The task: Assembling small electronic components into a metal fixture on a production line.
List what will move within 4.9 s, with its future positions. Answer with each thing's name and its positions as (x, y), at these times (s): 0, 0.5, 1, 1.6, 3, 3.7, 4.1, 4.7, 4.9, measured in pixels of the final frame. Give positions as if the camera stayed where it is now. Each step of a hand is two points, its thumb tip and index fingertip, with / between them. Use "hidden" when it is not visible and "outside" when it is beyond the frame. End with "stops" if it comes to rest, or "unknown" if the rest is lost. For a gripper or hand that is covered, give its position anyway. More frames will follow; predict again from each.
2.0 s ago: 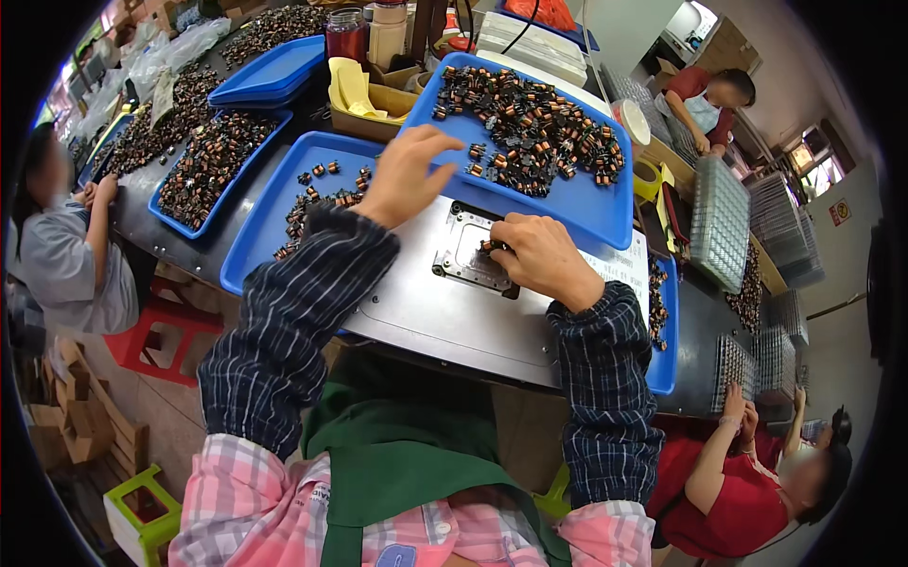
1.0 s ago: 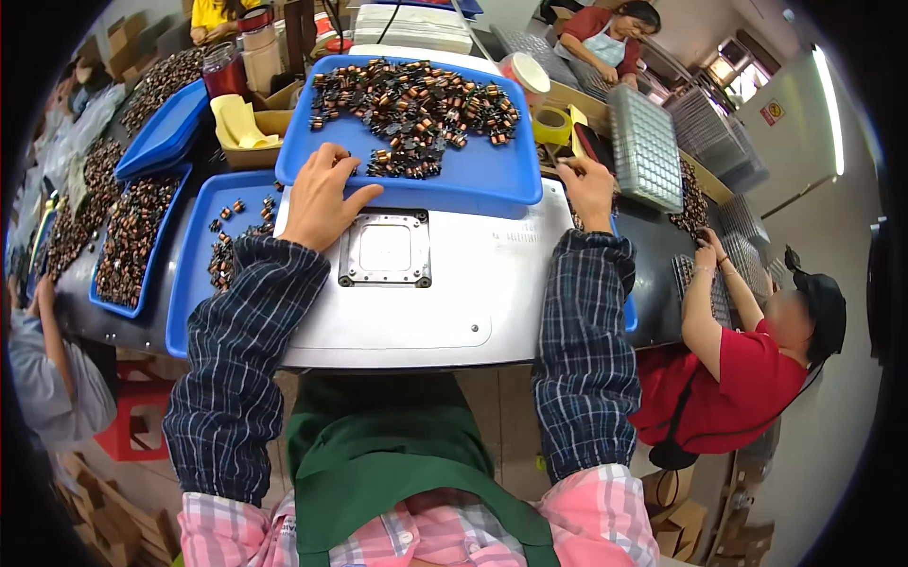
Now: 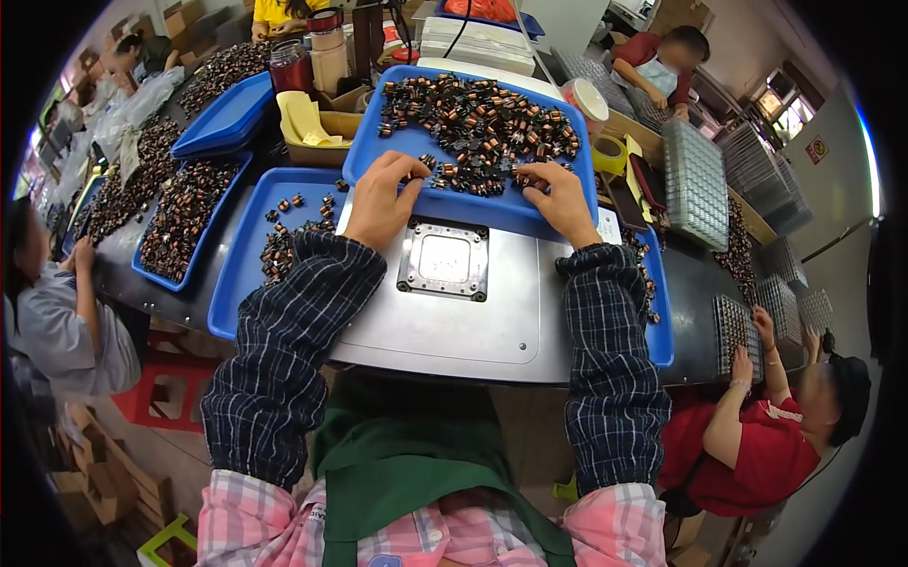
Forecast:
small copper coil component: (424, 163) (446, 240) (452, 257) (372, 219) hidden hidden hidden hidden hidden
small copper coil component: (519, 180) (533, 173) (487, 199) (455, 253) hidden hidden hidden hidden hidden
small copper coil component: hidden (427, 161) (427, 161) (427, 161) (416, 159) (452, 259) (425, 229) hidden hidden
small copper coil component: hidden hidden hidden hidden (537, 180) (499, 193) (459, 244) (447, 251) (453, 233)
left hand: (421, 181)/(423, 172) (442, 243)/(446, 231) (451, 253)/(457, 249) (363, 227)/(369, 212) (420, 168)/(423, 152) (449, 260)/(461, 249) (414, 239)/(431, 220) (405, 183)/(409, 164) (454, 171)/(452, 157)
right hand: (526, 193)/(522, 167) (536, 183)/(534, 171) (486, 213)/(480, 195) (460, 256)/(452, 242) (524, 191)/(531, 168) (503, 193)/(502, 184) (465, 244)/(459, 232) (452, 254)/(450, 245) (461, 231)/(461, 229)

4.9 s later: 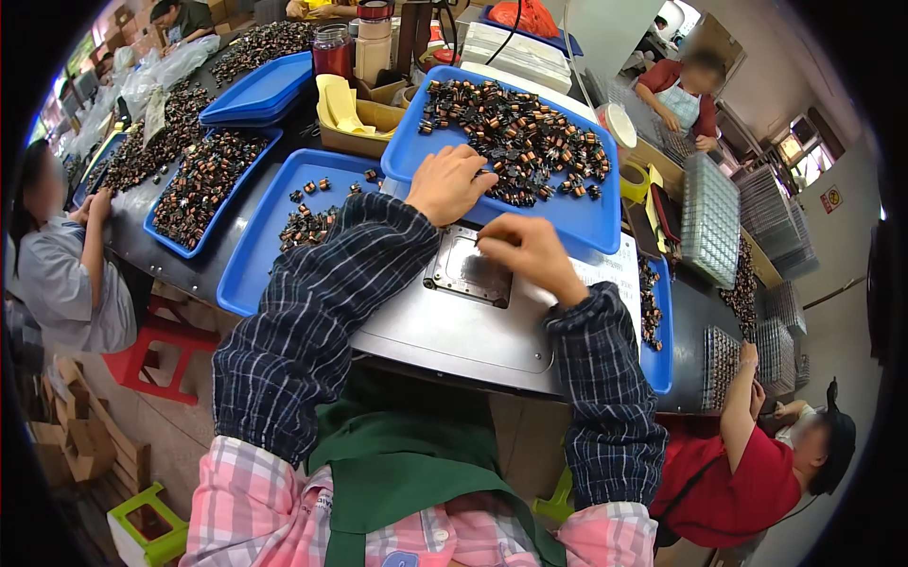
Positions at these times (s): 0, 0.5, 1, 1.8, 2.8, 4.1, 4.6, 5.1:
small copper coil component: hidden (483, 173) (473, 219) (478, 262) hidden hidden hidden hidden
small copper coil component: hidden (585, 191) (584, 207) (528, 207) (468, 259) hidden hidden hidden
small copper coil component: hidden hidden hidden hidden hidden (476, 201) (478, 255) (478, 255)
small copper coil component: hidden hidden hidden hidden hidden (572, 189) (538, 204) (493, 239)
left hand: (487, 178)/(486, 164) (481, 180)/(484, 166) (468, 224)/(474, 210) (474, 262)/(483, 257) (469, 187)/(472, 164) (477, 211)/(475, 200) (478, 260)/(479, 249) (476, 262)/(478, 251)
right hand: (488, 238)/(488, 236) (572, 192)/(584, 181) (581, 188)/(580, 194) (533, 204)/(524, 196) (475, 265)/(466, 251) (568, 194)/(572, 189) (538, 207)/(534, 194) (497, 242)/(497, 233)

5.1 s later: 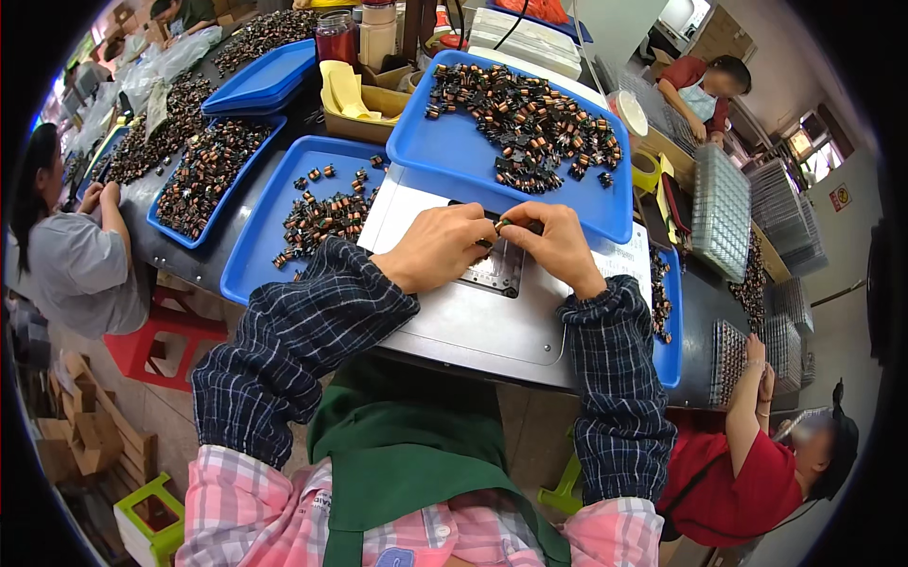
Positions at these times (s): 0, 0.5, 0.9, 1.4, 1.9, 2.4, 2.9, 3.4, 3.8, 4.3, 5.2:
small copper coil component: (485, 244) (353, 184) hidden hidden hidden hidden hidden hidden hidden hidden hidden
small copper coil component: (501, 227) (478, 243) (504, 216) hidden hidden hidden hidden hidden hidden hidden hidden
small copper coil component: hidden hidden hidden hidden (495, 171) (492, 161) (475, 208) (480, 245) (486, 252) (381, 184) hidden
small copper coil component: hidden hidden hidden (560, 177) (562, 183) (481, 246) (503, 221) hidden hidden hidden hidden
left hand: (483, 250)/(485, 239) (354, 192)/(350, 179) (448, 166)/(450, 146) (513, 183)/(501, 166) (505, 180)/(500, 168) (499, 173)/(497, 155) (480, 221)/(488, 198) (475, 252)/(486, 241) (481, 254)/(493, 247) (381, 195)/(388, 177) (473, 168)/(463, 156)
right hand: (504, 230)/(505, 221) (486, 246)/(488, 236) (515, 214)/(512, 211) (562, 175)/(563, 166) (564, 192)/(568, 187) (491, 252)/(494, 237) (516, 226)/(518, 214) (653, 236)/(663, 234) (589, 184)/(600, 158) (540, 186)/(533, 161) (529, 204)/(531, 185)

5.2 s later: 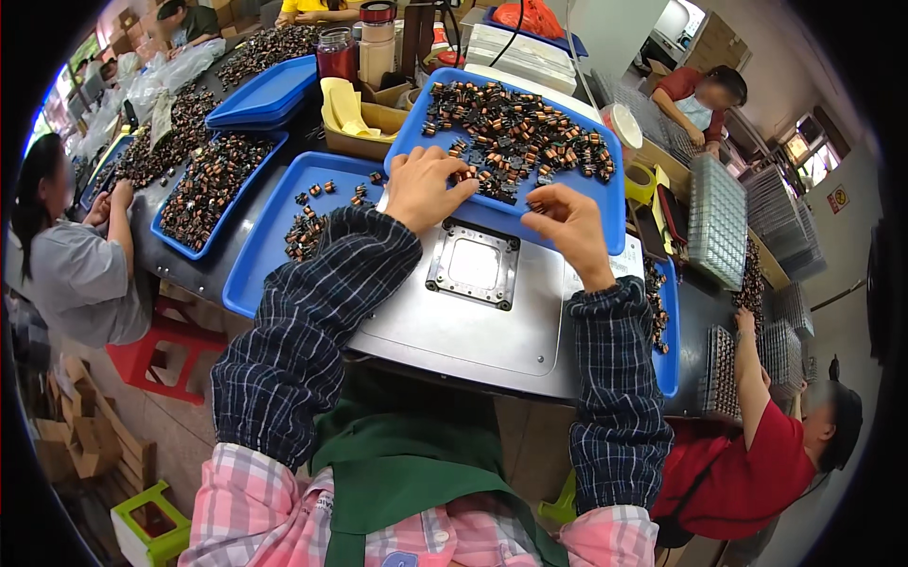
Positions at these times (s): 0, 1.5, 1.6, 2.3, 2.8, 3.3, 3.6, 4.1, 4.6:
small copper coil component: (465, 174) (480, 260) (481, 265) (356, 203) hidden hidden hidden hidden hidden
small copper coil component: hidden (554, 212) (554, 210) (498, 233) (473, 263) (532, 206) hidden hidden hidden
small copper coil component: hidden (421, 170) (421, 170) (421, 170) (431, 171) (441, 171) (450, 172) (450, 181) (473, 242)
small copper coil component: hidden hidden hidden hidden hidden hidden hidden (541, 198) (606, 190)
left hand: (471, 184)/(461, 172) (477, 263)/(485, 254) (479, 264)/(488, 257) (352, 212)/(352, 199) (425, 169)/(419, 155) (430, 172)/(430, 169) (447, 175)/(443, 173) (448, 186)/(456, 176) (468, 242)/(474, 236)
right hand: (525, 219)/(527, 200) (559, 201)/(563, 197) (548, 210)/(559, 209) (505, 236)/(501, 225) (477, 263)/(475, 250) (531, 195)/(528, 192) (554, 181)/(558, 171) (534, 202)/(543, 187) (617, 176)/(598, 167)

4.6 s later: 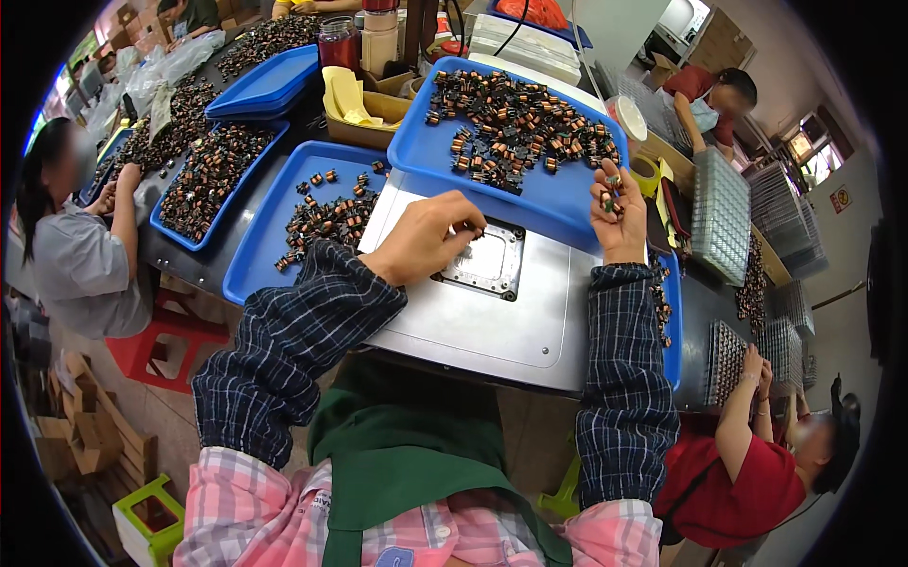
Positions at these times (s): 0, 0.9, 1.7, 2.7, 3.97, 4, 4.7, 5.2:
small copper coil component: (477, 232) (486, 256) hidden hidden hidden hidden hidden hidden
small copper coil component: (610, 181) (550, 186) (479, 249) hidden hidden hidden hidden hidden
small copper coil component: (607, 203) (575, 252) stops
small copper coil component: hidden hidden hidden (464, 154) (483, 258) (483, 257) hidden hidden
small copper coil component: hidden hidden hidden hidden (527, 189) (526, 190) (478, 248) (499, 245)
left hand: (471, 232)/(477, 226) (484, 256)/(493, 251) (425, 167)/(429, 155) (462, 164)/(462, 149) (478, 255)/(491, 249) (478, 255)/(491, 249) (407, 173)/(407, 157) (477, 183)/(469, 167)
right hand: (621, 167)/(602, 158) (548, 186)/(540, 178) (488, 255)/(481, 240) (529, 172)/(531, 170) (541, 178)/(534, 164) (534, 187)/(525, 173) (482, 251)/(483, 238) (502, 246)/(505, 239)

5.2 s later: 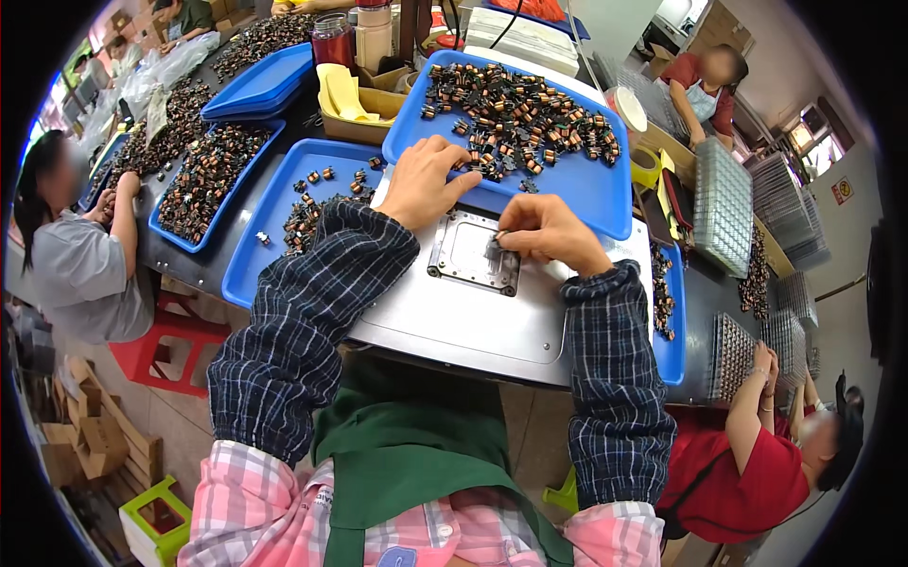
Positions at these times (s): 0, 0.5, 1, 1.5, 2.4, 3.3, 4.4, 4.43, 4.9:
small copper coil component: hidden (453, 156) (479, 245) (478, 244) hidden hidden hidden hidden hidden
small copper coil component: hidden hidden (536, 182) (543, 175) (476, 244) hidden hidden hidden hidden
small copper coil component: hidden hidden hidden hidden hidden (469, 152) (476, 235) (476, 240) (480, 249)
left hand: (477, 177)/(468, 160) (452, 160)/(459, 147) (476, 243)/(487, 233) (475, 242)/(482, 234) (470, 152)/(483, 136) (464, 159)/(469, 145) (475, 243)/(480, 229) (474, 246)/(480, 232) (480, 254)/(483, 242)
right hand: (503, 241)/(506, 234) (545, 178)/(548, 177) (537, 176)/(543, 170) (537, 178)/(546, 172) (483, 244)/(484, 237) (567, 152)/(558, 152) (567, 163)/(570, 155) (568, 163)/(570, 154) (538, 180)/(545, 166)

